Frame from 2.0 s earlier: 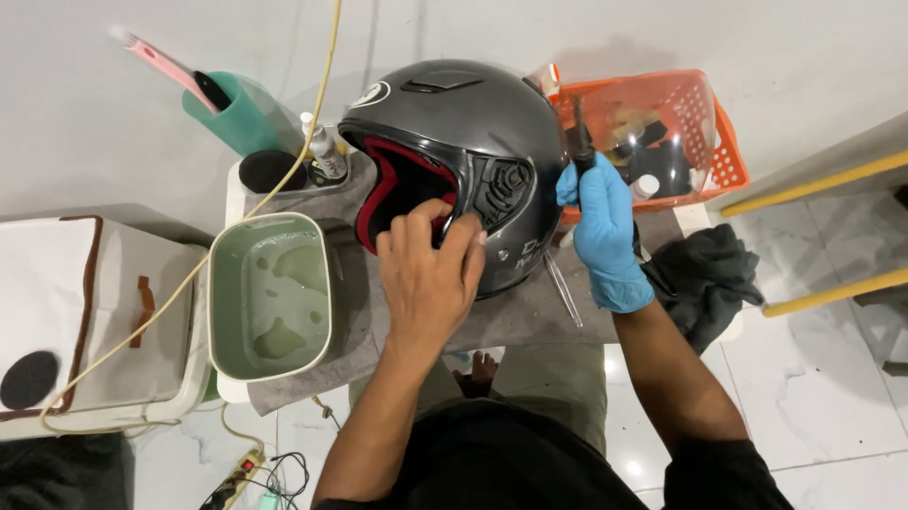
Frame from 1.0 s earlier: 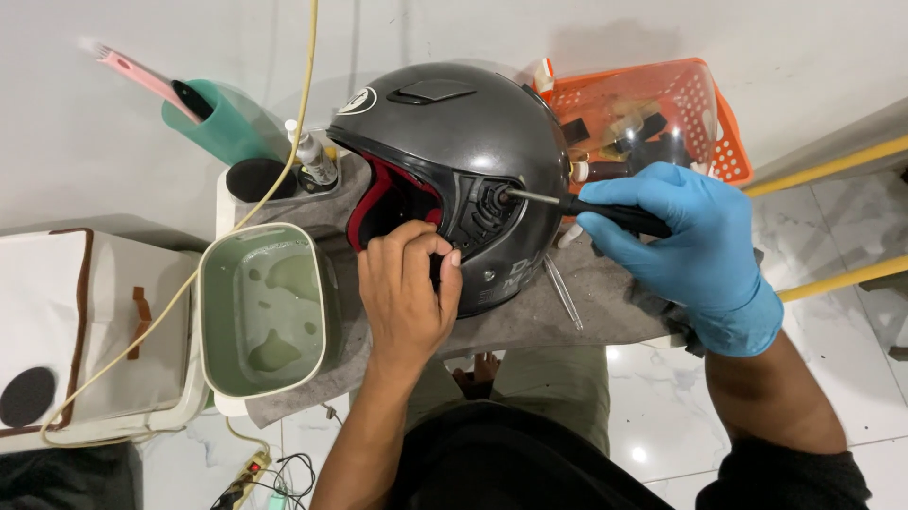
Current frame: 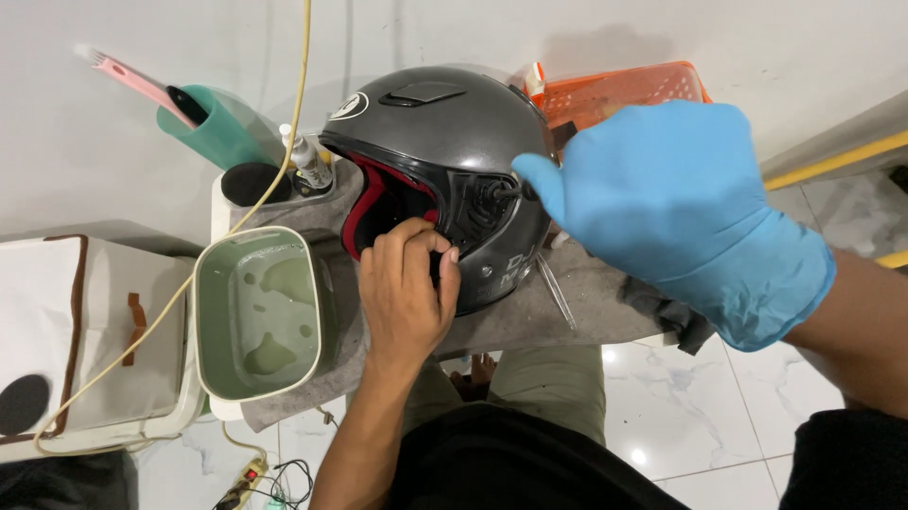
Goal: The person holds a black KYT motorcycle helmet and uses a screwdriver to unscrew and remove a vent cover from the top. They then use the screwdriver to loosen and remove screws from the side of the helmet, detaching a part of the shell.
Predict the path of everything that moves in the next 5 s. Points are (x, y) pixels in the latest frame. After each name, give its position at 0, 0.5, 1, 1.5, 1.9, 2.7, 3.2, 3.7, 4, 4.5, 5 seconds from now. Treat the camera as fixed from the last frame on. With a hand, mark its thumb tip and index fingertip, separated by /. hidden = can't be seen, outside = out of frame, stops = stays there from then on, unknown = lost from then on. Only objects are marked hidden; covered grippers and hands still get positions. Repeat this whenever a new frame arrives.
black-handled screwdriver: (528, 190) (508, 183) hidden hidden hidden (536, 137) (529, 139) (529, 147) (546, 155) (519, 240) (495, 247)
left hand: (448, 249)/(442, 246) (432, 243)/(426, 237) (433, 243)/(427, 237) (437, 242)/(432, 237) (439, 241)/(436, 239) (449, 238)/(444, 241) (453, 235)/(446, 243) (448, 231)/(452, 230) (446, 235)/(451, 228) stops
right hand: (519, 160)/(615, 190) (519, 196)/(594, 177) (599, 202)/(548, 194) (585, 164)/(519, 173) (583, 176)/(541, 195) (561, 136)/(538, 121) (558, 137)/(532, 125) (557, 145)/(532, 131) (555, 160)/(547, 131) (536, 234)/(525, 222) (547, 232)/(495, 236)

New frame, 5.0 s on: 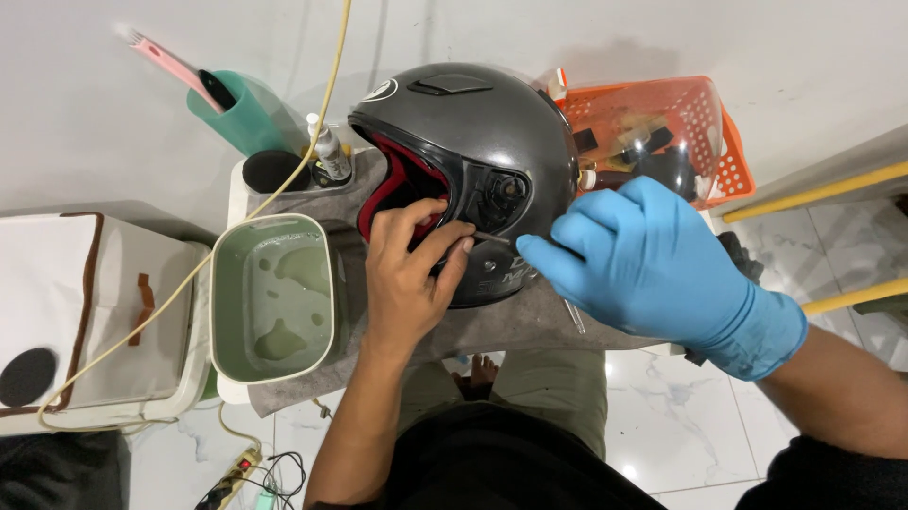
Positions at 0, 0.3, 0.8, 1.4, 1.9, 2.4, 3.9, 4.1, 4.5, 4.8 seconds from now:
dark grey KYT motorcycle helmet: (465, 176) (462, 178) (458, 179) (455, 181) (453, 184) stops
black-handled screwdriver: (516, 245) (501, 248) hidden hidden hidden (520, 268) (514, 252) (512, 249) (506, 239) (521, 240)
left hand: (464, 236)/(466, 226) (467, 239)/(465, 225) (481, 253)/(460, 229) (480, 253)/(466, 228) (482, 255)/(464, 225) (496, 258)/(472, 217) (504, 255)/(482, 215) (504, 255)/(481, 238) stops
right hand: (569, 233)/(517, 234) (494, 259)/(573, 258) (499, 228)/(519, 238) (516, 233)/(534, 252) (506, 250)/(526, 268) (533, 300)/(532, 258) (577, 254)/(561, 272) (589, 247)/(569, 267) (565, 232)/(560, 260) (519, 255)/(595, 261)

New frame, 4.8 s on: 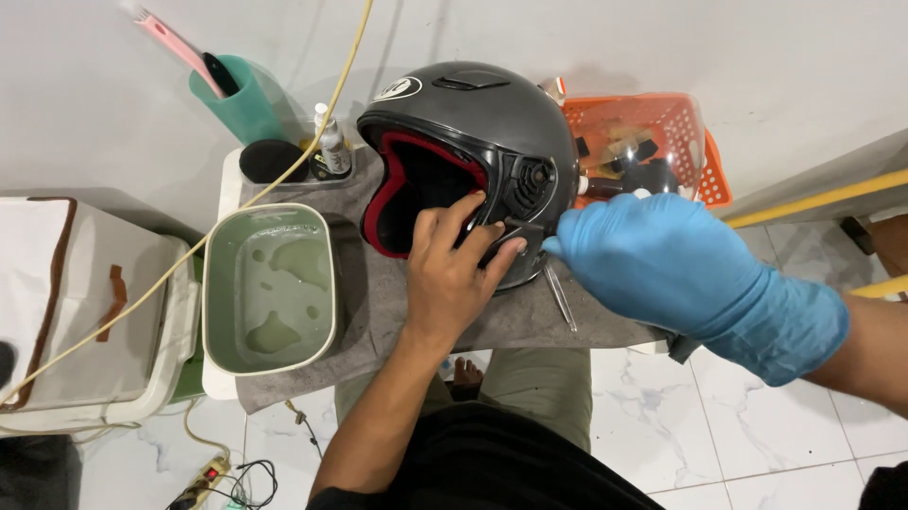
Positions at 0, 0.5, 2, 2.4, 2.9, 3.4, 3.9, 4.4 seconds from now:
black-handled screwdriver: (545, 227) (527, 225) (546, 218) (568, 202) (601, 177) (589, 177) (573, 177) (574, 177)
left hand: (523, 241)/(497, 230) (521, 243)/(496, 231) (527, 241)/(502, 232) (523, 239)/(497, 229) (528, 239)/(511, 218) stops
right hand: (543, 240)/(615, 247) (574, 210)/(584, 237) (604, 226)/(590, 236) (583, 220)/(575, 223) (632, 187)/(627, 182) (614, 189)/(596, 174) (655, 154)/(618, 167) (636, 144)/(635, 176)

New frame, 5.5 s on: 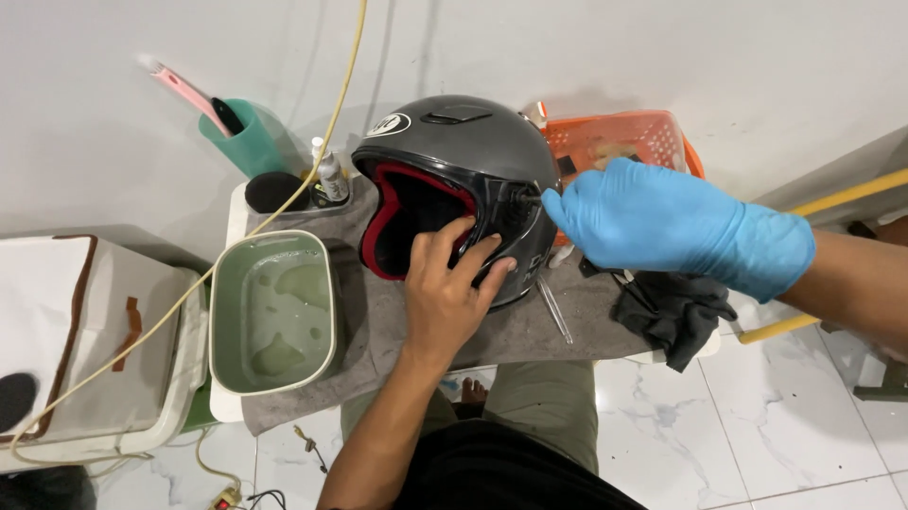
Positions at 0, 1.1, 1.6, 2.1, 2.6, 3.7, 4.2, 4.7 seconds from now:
dark grey KYT motorcycle helmet: (458, 198) (477, 211) (454, 272) (462, 293) (448, 308) (477, 247) (477, 250) (479, 239)
black-handled screwdriver: (541, 198) (665, 265) (615, 310) stops
black plastic visor mount plate: (602, 260) (602, 260) (602, 260) (599, 260) (654, 268) (659, 378) (537, 401) (545, 328)
left hand: (509, 255)/(495, 242) (486, 310)/(455, 280) (467, 404)/(409, 380) (472, 404)/(403, 355) (386, 399)/(388, 374) (527, 334)/(492, 276) (418, 432)/(439, 372) (406, 147)/(418, 144)
right hand: (589, 199)/(591, 205) (667, 278)/(661, 270) (627, 276)/(638, 258) (608, 263)/(628, 267) (674, 272)/(682, 271) (681, 339)/(647, 362) (551, 400)/(539, 396) (568, 291)/(565, 294)

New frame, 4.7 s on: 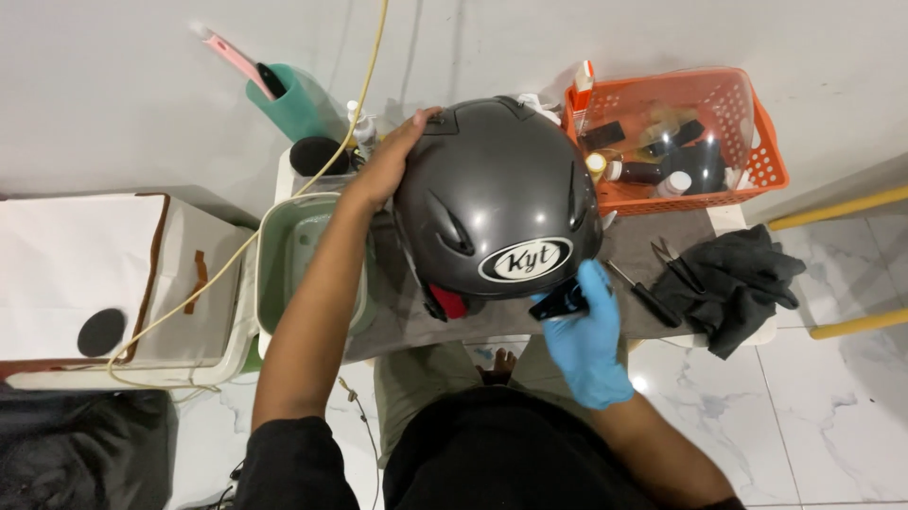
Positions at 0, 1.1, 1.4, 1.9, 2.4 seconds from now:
dark grey KYT motorcycle helmet: (497, 205) (476, 186) (476, 184) stops
black plastic visor mount plate: (560, 300) hidden hidden (528, 313) (518, 288)
left hand: (422, 108)/(441, 107) (468, 251)/(432, 150) (474, 249)/(433, 148) (527, 333)/(519, 308) (483, 311)/(458, 303)
right hand: (585, 262)/(581, 265) (561, 106)/(554, 129) (607, 209)/(597, 236) (537, 281)/(535, 279) (516, 296)/(521, 288)

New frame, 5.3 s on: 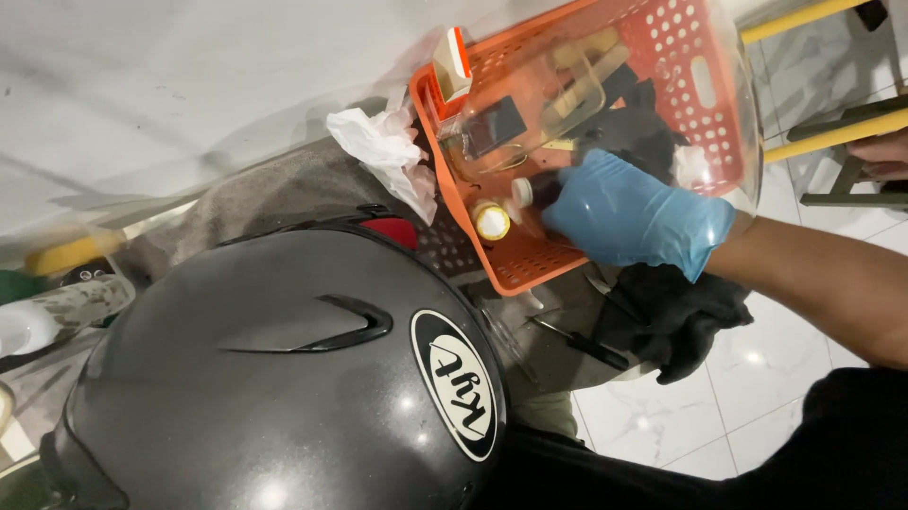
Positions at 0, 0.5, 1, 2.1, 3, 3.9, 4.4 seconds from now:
dark grey KYT motorcycle helmet: hidden hidden (299, 465) (316, 487) outside (308, 486) (308, 494)
black-handled screwdriver: (582, 344) (582, 344) (582, 344) (582, 344) (583, 344) (502, 466) (521, 478)
black plastic visor mount plate: hidden hidden hidden hidden (469, 509) (449, 468) (453, 494)
right hand: (565, 228)/(568, 219) (529, 234)/(544, 218) (539, 226)/(537, 223) (591, 386)/(583, 375) (591, 380)/(580, 363) (474, 500)/(469, 501) (489, 501)/(483, 502)

